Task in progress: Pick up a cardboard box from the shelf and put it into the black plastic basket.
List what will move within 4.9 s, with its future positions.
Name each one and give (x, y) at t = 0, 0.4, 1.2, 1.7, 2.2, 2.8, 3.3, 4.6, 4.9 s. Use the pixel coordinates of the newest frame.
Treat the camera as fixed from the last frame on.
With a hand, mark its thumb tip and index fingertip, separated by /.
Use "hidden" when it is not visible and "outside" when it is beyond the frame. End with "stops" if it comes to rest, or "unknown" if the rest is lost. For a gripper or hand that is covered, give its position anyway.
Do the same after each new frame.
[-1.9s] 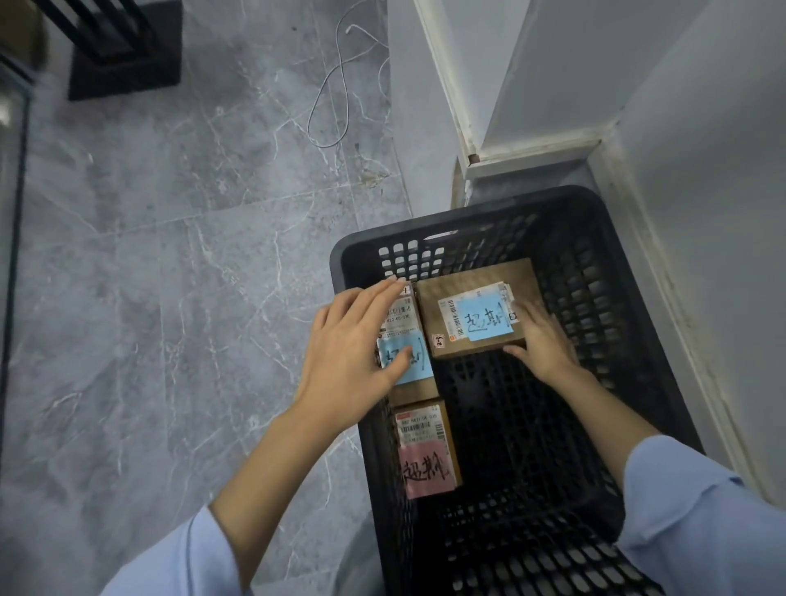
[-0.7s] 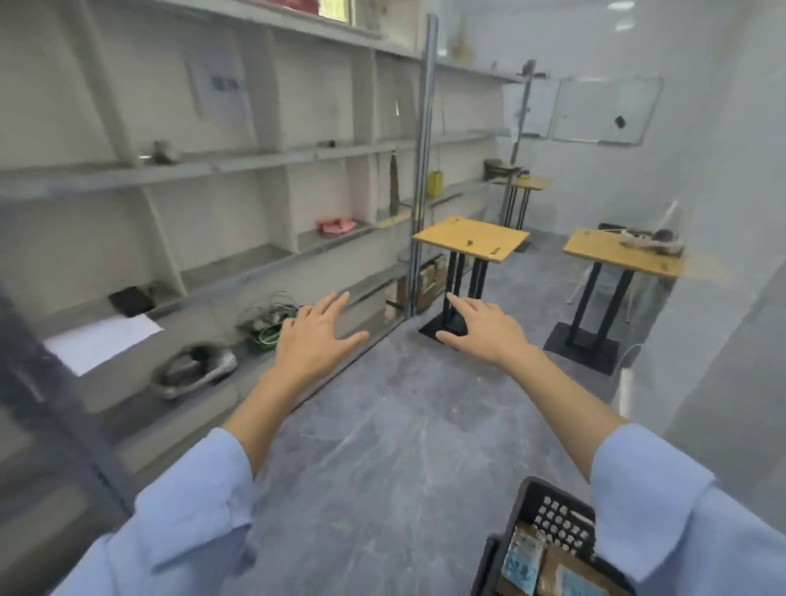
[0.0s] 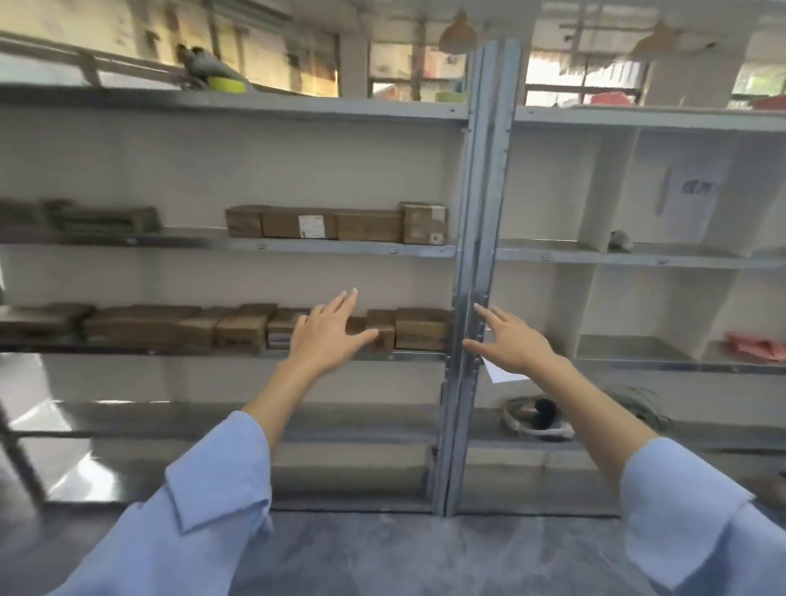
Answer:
small taped cardboard box: (246, 221) (246, 221) (246, 221) (246, 221) (244, 218) (224, 219) (208, 209) (195, 201) (199, 210)
left hand: (376, 325)/(355, 284) (197, 293)/(178, 258) (172, 244)/(159, 222) (210, 221)/(203, 202) (235, 219)/(234, 200) (215, 222)/(214, 205) (201, 222)/(196, 202) (191, 210)/(186, 196) (192, 216)/(185, 203)
right hand: (463, 338)/(475, 300) (275, 305)/(292, 274) (211, 236)/(222, 215) (235, 218)/(244, 198) (249, 221)/(257, 202) (230, 222)/(238, 207) (214, 223)/(223, 200) (196, 209)/(218, 197) (207, 222)/(224, 199)

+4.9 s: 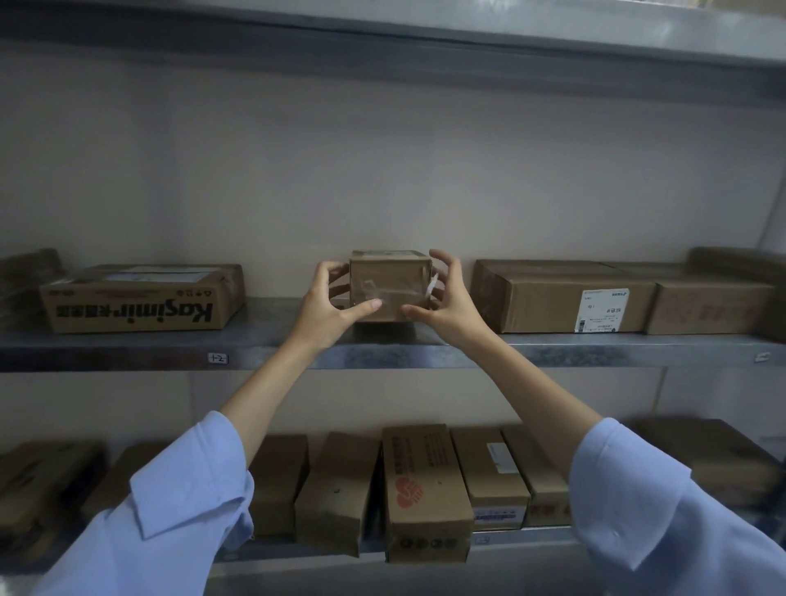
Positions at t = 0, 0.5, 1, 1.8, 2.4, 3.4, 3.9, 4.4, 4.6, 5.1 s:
small taped cardboard box: (389, 285) (381, 293) (373, 295) (371, 297) (394, 295) stops
long cardboard box with blue note and red sticker: (562, 296) (562, 296) (562, 296) (562, 296) (562, 296) (554, 298) (548, 298) (528, 299) (526, 299) (538, 277)
left hand: (378, 301)/(348, 267) (369, 307)/(351, 266) (362, 308)/(343, 271) (363, 309)/(346, 269) (437, 261)/(409, 225) (549, 295)/(500, 261) (539, 295)/(502, 267) (518, 297)/(484, 271) (518, 298)/(486, 271) (524, 281)/(485, 240)
right hand: (404, 311)/(429, 256) (392, 300)/(407, 264) (388, 297)/(400, 270) (386, 299)/(401, 267) (496, 264)/(500, 238) (614, 294)/(617, 281) (606, 299)/(607, 284) (596, 294)/(600, 270) (588, 296)/(596, 270) (613, 281)/(628, 241)

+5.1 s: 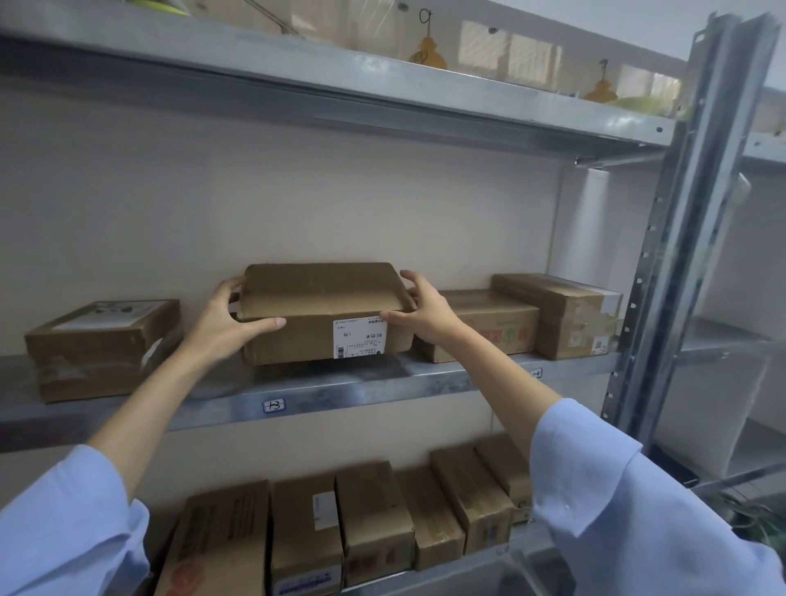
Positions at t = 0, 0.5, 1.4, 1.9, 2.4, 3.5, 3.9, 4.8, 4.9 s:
long cardboard box with blue note and red sticker: (325, 312) (326, 305) (331, 309) (329, 306) (323, 316) (332, 293) (395, 297) outside outside
left hand: (283, 320)/(249, 278) (284, 312)/(241, 278) (294, 312)/(255, 276) (281, 300)/(244, 275) (277, 318)/(233, 287) (282, 347)/(236, 280) (345, 353)/(301, 280) outside outside
right hand: (381, 314)/(402, 273) (384, 321)/(415, 282) (381, 311)/(408, 285) (385, 294)/(414, 281) (368, 320)/(411, 284) (373, 351)/(410, 279) (437, 367)/(484, 291) unknown

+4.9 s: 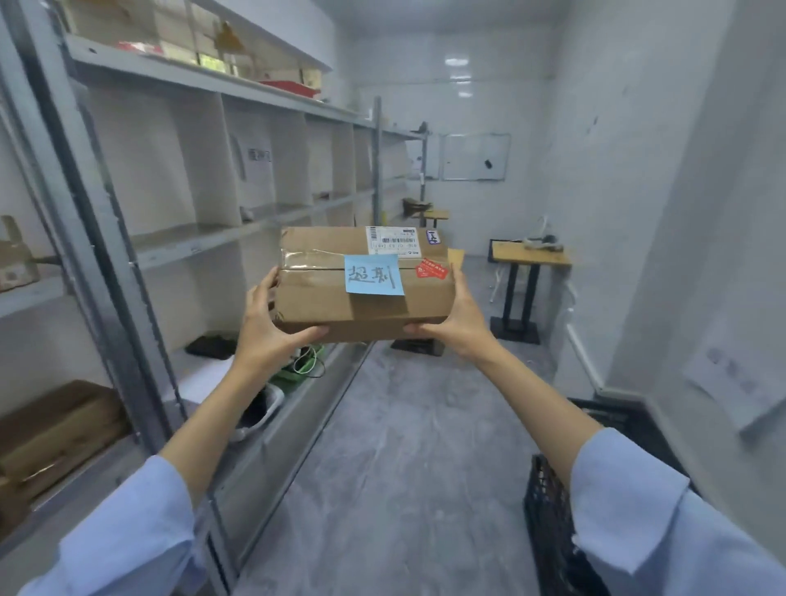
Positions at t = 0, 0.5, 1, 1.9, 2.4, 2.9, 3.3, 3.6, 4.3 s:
long cardboard box with blue note and red sticker: (364, 281) (566, 298) (611, 335) (635, 423) (624, 458) (626, 476) (630, 476) (632, 474) (622, 502)
left hand: (332, 331)/(281, 265) (537, 325)/(504, 275) (585, 349)/(563, 317) (602, 427)/(581, 405) (591, 433)/(573, 414) (591, 441)/(573, 422) (589, 444)/(572, 426) (586, 446)/(569, 427) (579, 450)/(567, 427)
right hand: (400, 328)/(445, 260) (587, 341)/(644, 295) (629, 361)/(670, 336) (655, 453)/(679, 425) (650, 484)/(662, 452) (645, 502)/(673, 480) (637, 496)/(680, 494) (630, 491)/(679, 499) (619, 523)/(623, 526)

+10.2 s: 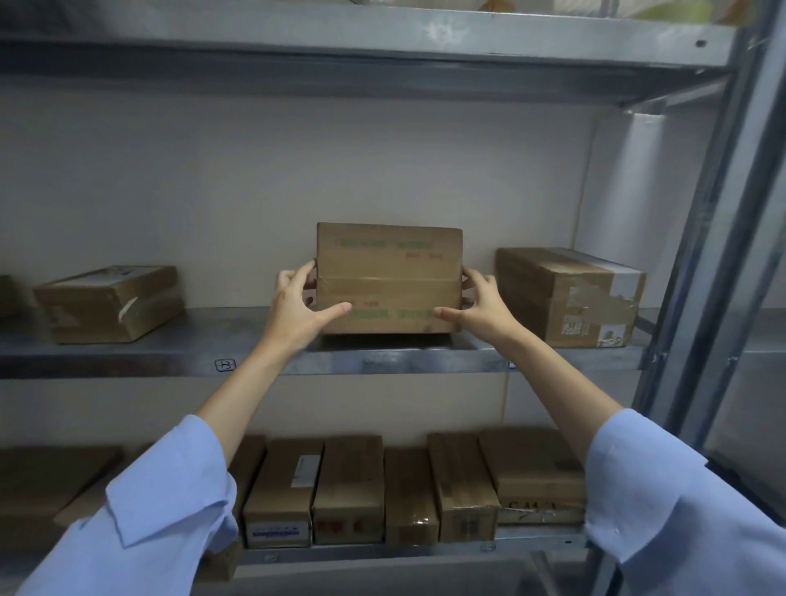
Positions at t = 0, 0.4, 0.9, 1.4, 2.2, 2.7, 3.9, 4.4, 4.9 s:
cardboard box with red and green print: (389, 279) (393, 273) (391, 289) (390, 303) stops
cardboard box with white tape stripe: (572, 296) (572, 296) (572, 296) (572, 296) (572, 296) (572, 296) (568, 298) (555, 298) (567, 284)
left hand: (350, 303)/(317, 259) (355, 305)/(311, 248) (357, 313)/(316, 270) (354, 324)/(334, 282) (349, 321)/(329, 280) (348, 322)/(328, 280) (565, 291)/(538, 242) (554, 304)/(524, 256) (574, 313)/(540, 269)
right hand: (433, 310)/(454, 268) (430, 296)/(461, 254) (426, 315)/(466, 268) (420, 318)/(449, 275) (419, 316)/(442, 281) (423, 315)/(454, 276) (588, 300)/(610, 255) (586, 302)/(599, 259) (604, 307)/(619, 266)

